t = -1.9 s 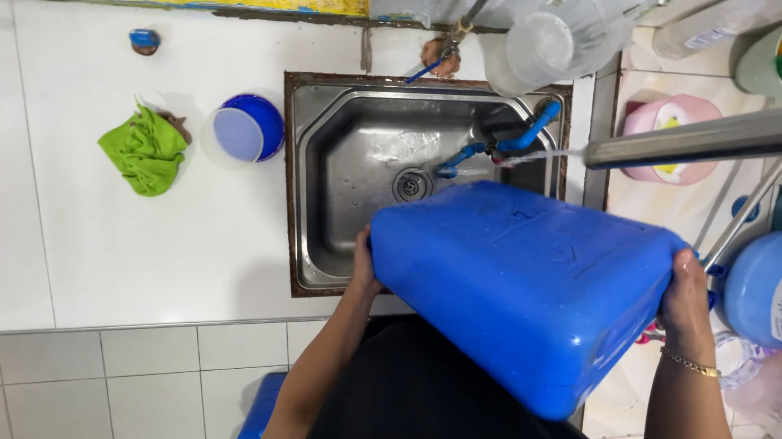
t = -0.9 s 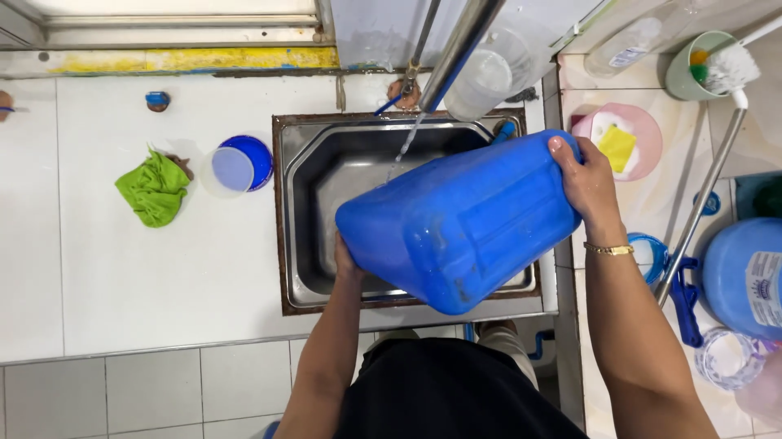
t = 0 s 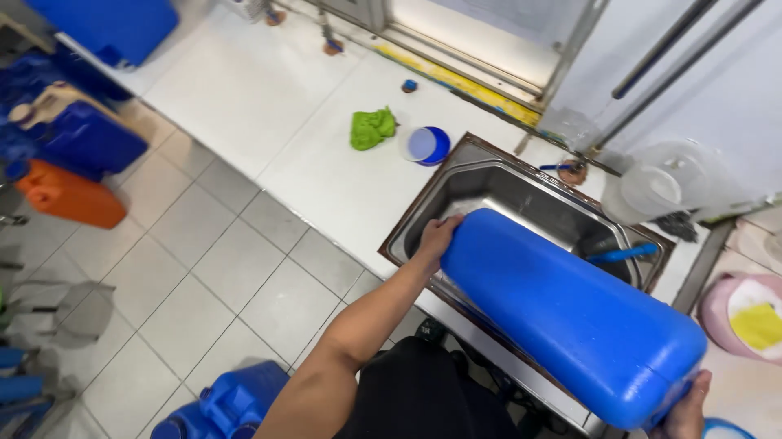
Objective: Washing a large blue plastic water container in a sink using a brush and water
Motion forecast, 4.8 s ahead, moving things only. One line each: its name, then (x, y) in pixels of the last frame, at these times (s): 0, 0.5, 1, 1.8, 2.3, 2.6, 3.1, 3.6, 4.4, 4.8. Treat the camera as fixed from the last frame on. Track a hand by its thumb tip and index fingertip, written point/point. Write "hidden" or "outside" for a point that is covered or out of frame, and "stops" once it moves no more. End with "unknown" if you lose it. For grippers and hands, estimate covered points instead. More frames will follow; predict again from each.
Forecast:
large blue water container, open mouth: (572, 315) (573, 297) (570, 294) (565, 294) (567, 302) (556, 304) (565, 299) (437, 135) (222, 72) (205, 58)
left hand: (462, 213)/(448, 222) (459, 213)/(444, 221) (457, 211)/(445, 219) (451, 212)/(439, 222) (447, 216)/(443, 229) (436, 224)/(430, 236) (410, 211)/(406, 215) (188, 107)/(184, 60) outside outside
right hand: (708, 374)/(676, 358) (726, 362)/(694, 358) (733, 356)/(701, 351) (726, 347)/(692, 352) (730, 355)/(708, 350) (716, 345)/(686, 350) (711, 300)/(684, 293) (436, 195)/(427, 192) (231, 82)/(259, 73) (294, 12)/(307, 41)

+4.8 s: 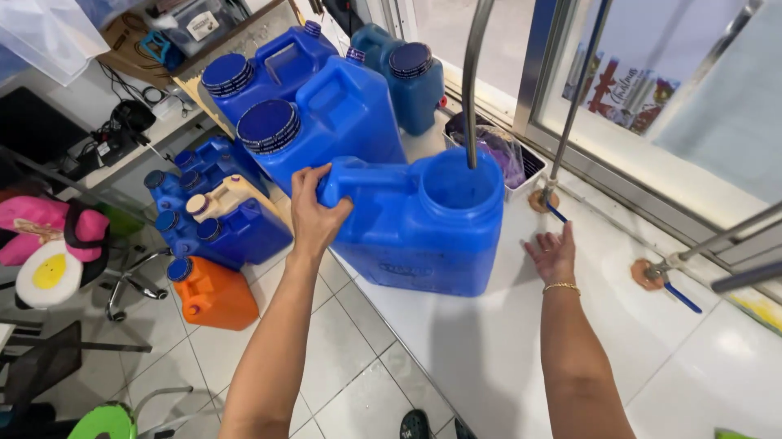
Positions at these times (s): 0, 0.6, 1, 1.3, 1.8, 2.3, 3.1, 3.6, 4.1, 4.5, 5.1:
large blue water container, open mouth: (413, 229) (416, 234) (408, 228) (394, 222) stops
blue valve lever: (556, 213) (549, 199) stops
left hand: (347, 202)/(330, 167) (349, 198)/(334, 165) (346, 199)/(330, 165) (350, 202)/(309, 167) (467, 415)/(460, 395) outside outside outside outside outside outside
right hand: (569, 219)/(557, 237) (557, 191)/(565, 194) (554, 219)/(574, 209) (592, 363)/(597, 350) outside outside outside outside outside outside outside

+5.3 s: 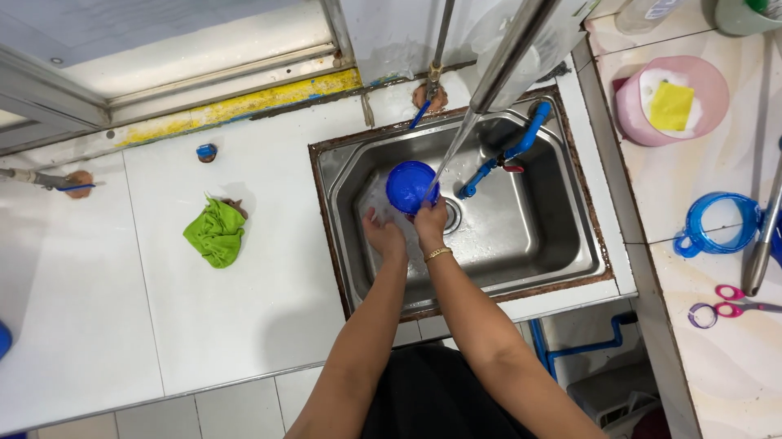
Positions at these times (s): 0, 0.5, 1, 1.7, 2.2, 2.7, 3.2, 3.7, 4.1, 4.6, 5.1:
round blue screw cap: (412, 187) (415, 200) (456, 170) (433, 156) (407, 133) (561, 162) (460, 212) (191, 322) (25, 411) outside outside
translucent white inner lid: (381, 210) (407, 239) (431, 207) (429, 197) (403, 218) (342, 191) (378, 237) (194, 319) (21, 409) outside outside
blue valve lever: (419, 113) (419, 113) (419, 113) (419, 113) (413, 104) (400, 112) stops
left hand: (390, 225)/(372, 209) (399, 227)/(402, 227) (427, 205)/(422, 204) (427, 207)/(430, 199) (405, 222)/(401, 219) (330, 196)/(334, 186) (377, 234)/(373, 244) (216, 331)/(198, 324) (61, 410)/(37, 416) (112, 320)/(105, 321) outside
right hand: (423, 200)/(432, 190) (426, 205)/(434, 200) (460, 181)/(468, 170) (442, 158)/(441, 142) (420, 119)/(404, 112) (567, 160)/(576, 125) (473, 207)/(485, 199) (215, 277)/(226, 290) (145, 335)/(150, 322) (397, 274)/(404, 269) (503, 325)/(513, 339)

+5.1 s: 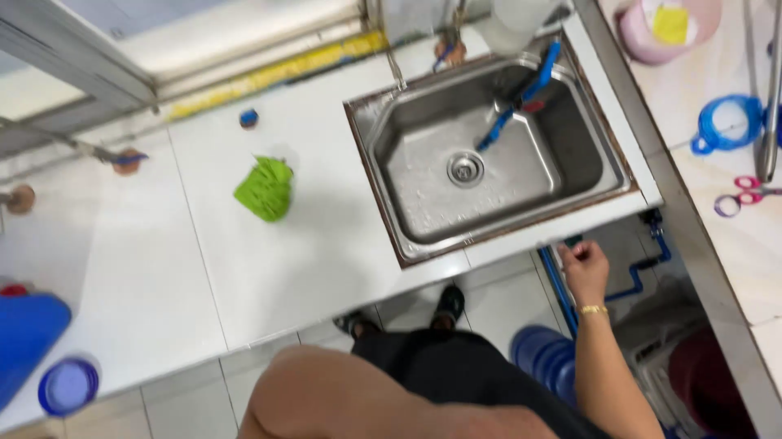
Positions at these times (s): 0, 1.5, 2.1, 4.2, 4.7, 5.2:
large blue capped water container with red writing: hidden hidden hidden outside outside (721, 178)
left hand: (492, 438)/(527, 436) (375, 15)/(370, 30) (483, 57)/(485, 50) outside outside (679, 194)/(696, 172)
right hand: (563, 246)/(575, 256) (590, 216)/(592, 211) (613, 267)/(618, 261) outside unknown

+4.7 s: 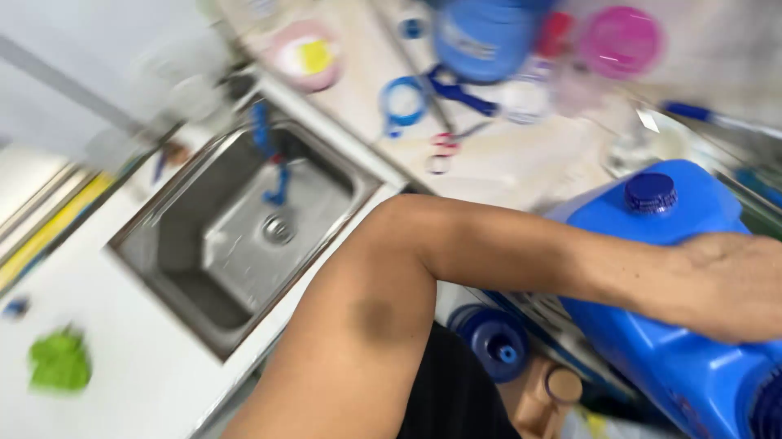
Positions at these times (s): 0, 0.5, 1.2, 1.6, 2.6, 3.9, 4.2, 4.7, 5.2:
large blue capped water container with red writing: (672, 299) (235, 236) (205, 253) (205, 252) (188, 254) (200, 259) (198, 252) (202, 258) (231, 248)
yellow sponge: (314, 56) (314, 56) (327, 64) (326, 60) (250, 167) (132, 284) (155, 269) (148, 227) (155, 291)
left hand: (752, 307)/(748, 318) (214, 265)/(217, 242) (194, 267)/(190, 262) (201, 256)/(195, 246) (149, 277)/(108, 292) (167, 270)/(99, 303) (178, 270)/(118, 312) (184, 274)/(122, 301) (199, 275)/(149, 298)

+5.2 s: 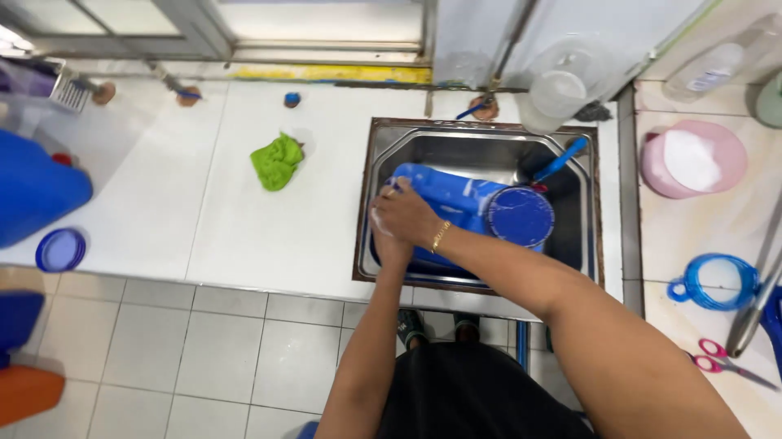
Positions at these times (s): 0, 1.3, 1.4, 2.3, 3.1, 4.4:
large blue capped water container with red writing: (464, 222) (425, 255) (417, 265) (406, 253) (410, 230) (352, 210)
yellow sponge: (391, 193) (446, 183) (392, 203) (470, 196) (427, 224) (416, 233)
left hand: (424, 214)/(381, 192) (393, 297)/(372, 311) (390, 304)/(370, 317) (320, 259)/(304, 289) (330, 262)/(331, 280) (285, 269)/(300, 288)
right hand: (379, 212)/(382, 210) (430, 192)/(423, 196) (396, 213)/(382, 207) (469, 189)/(473, 195) (432, 232)/(426, 223) (400, 238)/(417, 210)

